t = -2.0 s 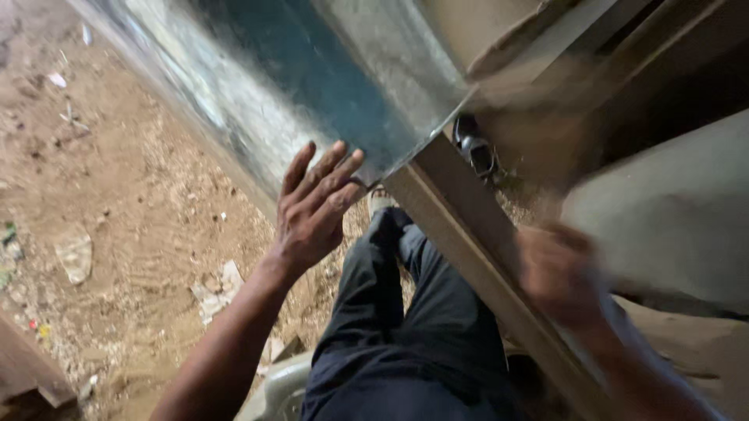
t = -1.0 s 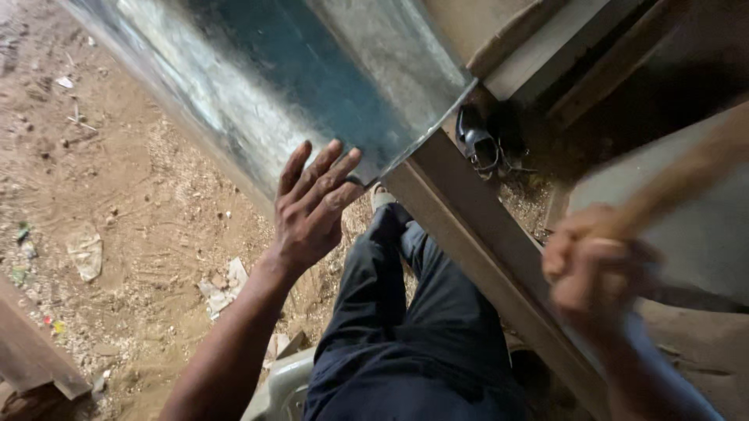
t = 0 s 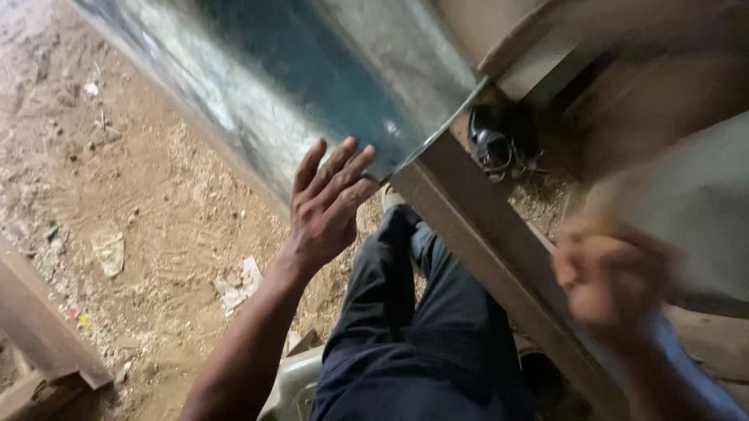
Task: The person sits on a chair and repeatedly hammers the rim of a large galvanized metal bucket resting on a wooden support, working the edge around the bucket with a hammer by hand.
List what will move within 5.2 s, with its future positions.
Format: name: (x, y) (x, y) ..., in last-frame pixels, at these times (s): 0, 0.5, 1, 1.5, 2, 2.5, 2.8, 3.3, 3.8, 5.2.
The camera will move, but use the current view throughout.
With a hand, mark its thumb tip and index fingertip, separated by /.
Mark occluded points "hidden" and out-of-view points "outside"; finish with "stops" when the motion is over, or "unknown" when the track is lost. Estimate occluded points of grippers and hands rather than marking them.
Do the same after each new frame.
large galvanized metal bucket: (304, 80) (302, 73) (292, 69) (300, 82) (289, 63) (297, 77) (290, 73) (276, 78) (275, 69) (269, 60)
wooden-handled hammer: (638, 152) (568, 161) (485, 151) (675, 196) (473, 170) (613, 155) (581, 155) (513, 244) (474, 272) (509, 210)
left hand: (354, 183)/(372, 179) (353, 184)/(374, 179) (352, 183)/(372, 179) (358, 182)/(371, 179) (350, 185)/(366, 182) (351, 189)/(366, 187) (348, 188)/(365, 188) (343, 215)/(346, 218) (370, 201)/(368, 214) (385, 173)/(390, 176)
right hand: (586, 236)/(563, 233) (546, 230)/(539, 250) (520, 222)/(523, 228) (557, 238)/(541, 248) (518, 230)/(522, 237) (554, 222)/(547, 241) (521, 230)/(528, 240) (525, 275)/(485, 308) (457, 284)/(434, 314) (472, 268)/(481, 281)

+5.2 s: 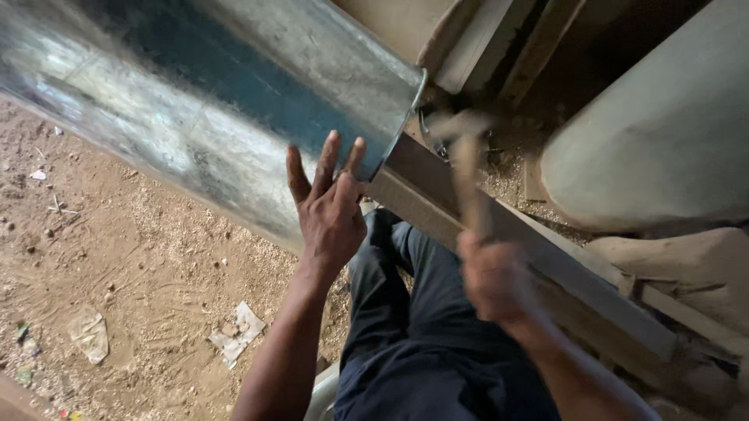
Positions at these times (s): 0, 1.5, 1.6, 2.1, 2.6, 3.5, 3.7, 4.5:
large galvanized metal bucket: (222, 99) (235, 85) (251, 101) (244, 97) (246, 105) (239, 101) (251, 113) (247, 110)
wooden-handled hammer: (470, 187) (498, 120) (648, 133) (450, 159) (497, 124) (442, 164) (615, 145) (507, 143)
left hand: (353, 180)/(358, 181) (327, 197)/(341, 179) (335, 197)/(336, 215) (333, 201)/(337, 213) (332, 205)/(335, 216) (337, 198)/(338, 211) stops
right hand: (452, 246)/(464, 257) (522, 184)/(515, 196) (602, 176)/(565, 192) (499, 202)/(500, 206) (515, 191)/(503, 196) (500, 199)/(501, 212) (560, 181)/(531, 193) (495, 197)/(487, 205)

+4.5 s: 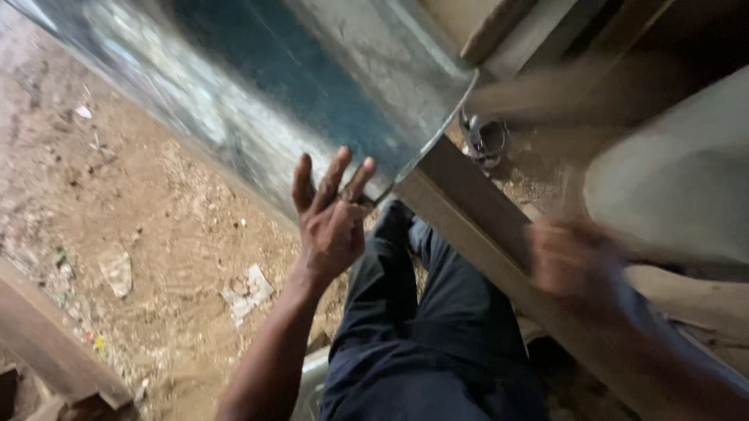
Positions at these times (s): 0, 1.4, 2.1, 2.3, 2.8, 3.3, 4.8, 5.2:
large galvanized metal bucket: (279, 82) (281, 100) (280, 96) (284, 98) (271, 100) (273, 100) (226, 77) (238, 94)
wooden-handled hammer: (568, 164) (622, 184) (473, 189) (582, 180) (496, 188) (516, 185) (491, 181) (451, 75)
left hand: (358, 192)/(358, 209) (361, 194)/(365, 206) (361, 199)/(369, 209) (362, 201)/(370, 208) (344, 233)/(356, 226) (361, 204)/(396, 198) (323, 219)/(319, 202) (317, 221)/(314, 211)
right hand: (540, 224)/(527, 229) (545, 243)/(533, 261) (519, 241)/(525, 240) (537, 230)/(540, 239) (503, 241)/(521, 256) (494, 247)/(483, 275) (482, 246)/(474, 263) (509, 117)/(502, 103)

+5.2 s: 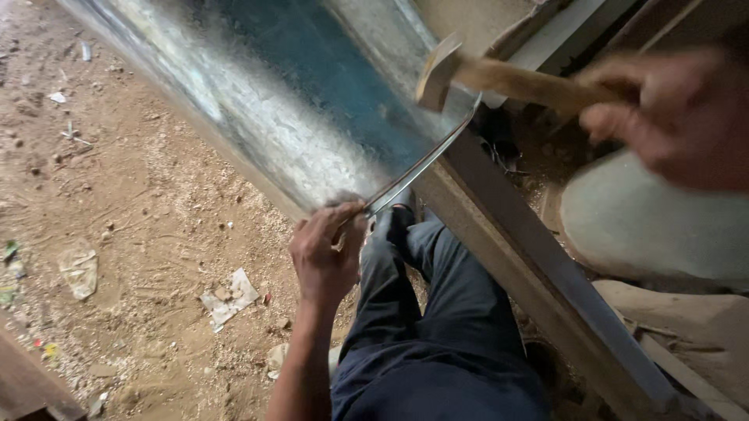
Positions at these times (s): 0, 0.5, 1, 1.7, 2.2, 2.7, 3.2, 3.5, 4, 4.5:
large galvanized metal bucket: (298, 82) (291, 78) (298, 83) (297, 66) (297, 62) (307, 40) (327, 50) (339, 38) (353, 32) (377, 11)
wooden-handled hammer: (521, 85) (486, 86) (473, 58) (452, 13) (484, 39) (595, 94) (550, 303) (549, 300) (505, 266) (544, 315)
left hand: (360, 218)/(358, 208) (386, 193)/(382, 189) (382, 191)/(379, 188) (387, 196)/(382, 195) (384, 207)/(378, 207) (432, 213)/(408, 177) (443, 206)/(443, 209) (450, 208)/(454, 201) (435, 214)/(437, 217) (451, 215)/(465, 203)
right hand: (578, 128)/(565, 115) (558, 70)/(551, 57) (540, 81)/(535, 71) (562, 81)/(556, 76) (593, 84)/(584, 76) (582, 186)/(553, 227) (531, 307)/(511, 326) (533, 309)/(515, 317) (491, 283)/(479, 307) (534, 305)/(507, 317)

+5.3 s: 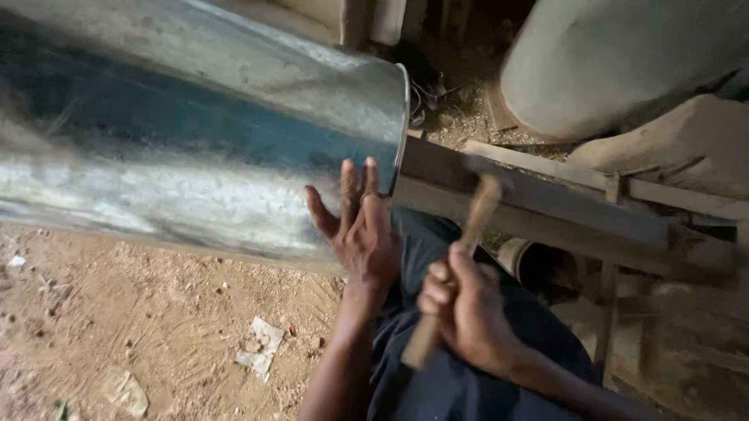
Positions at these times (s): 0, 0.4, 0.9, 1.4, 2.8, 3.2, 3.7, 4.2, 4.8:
large galvanized metal bucket: (208, 134) (223, 132) (119, 105) (108, 111) (127, 105) (118, 91) (129, 99) (127, 97) (131, 106)
wooden-handled hammer: (470, 236) (428, 234) (393, 160) (390, 128) (397, 107) (410, 72) (462, 9) (376, 112) (412, 67)
left hand: (377, 199)/(373, 171) (366, 197)/(382, 185) (267, 163)/(274, 161) (265, 175)/(259, 138) (264, 187)/(269, 198) (262, 196)/(267, 200) (261, 192)/(267, 205) (265, 195)/(272, 209) (267, 194)/(271, 213)
right hand: (461, 250)/(455, 273) (405, 261)/(402, 294) (392, 219)/(394, 244) (403, 207)/(411, 194) (433, 136)/(441, 136) (454, 109)/(463, 115) (473, 81)/(463, 99) (429, 129)/(442, 130) (439, 123)/(444, 125)

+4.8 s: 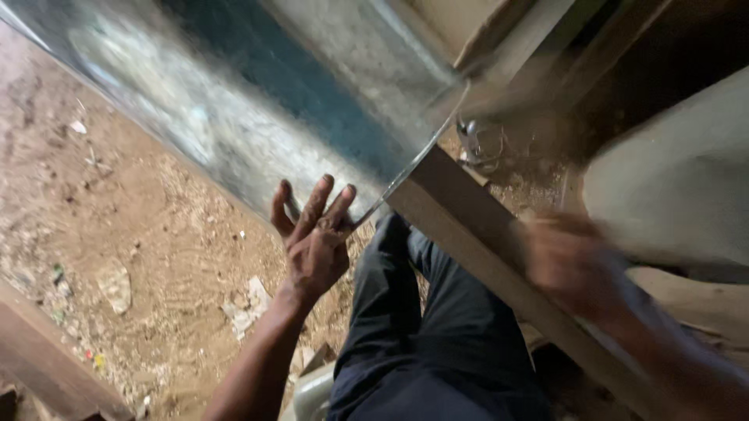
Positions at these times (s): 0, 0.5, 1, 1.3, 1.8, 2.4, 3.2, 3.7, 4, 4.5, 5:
large galvanized metal bucket: (269, 91) (264, 83) (275, 107) (275, 112) (265, 101) (273, 109) (270, 109) (263, 104) (263, 106) (274, 117) (256, 97)
wooden-handled hammer: (532, 164) (480, 172) (649, 232) (642, 215) (479, 178) (638, 231) (563, 168) (445, 187) (447, 187) (585, 190) (455, 188)
left hand: (344, 214)/(340, 233) (341, 207)/(346, 197) (345, 206)/(350, 212) (340, 207)/(345, 222) (342, 201)/(342, 217) (343, 198)/(346, 214) (346, 198)/(352, 214) (344, 200)/(355, 210) (348, 197)/(357, 187) (354, 200)/(359, 211) (341, 219)/(353, 211)
right hand: (534, 229)/(535, 228) (519, 227)/(527, 233) (617, 237)/(577, 238) (600, 241)/(558, 242) (526, 228)/(512, 226) (582, 230)/(567, 241) (522, 230)/(513, 229) (488, 250)/(490, 244) (490, 243)/(485, 236) (521, 224)/(528, 205) (478, 232)/(486, 239)

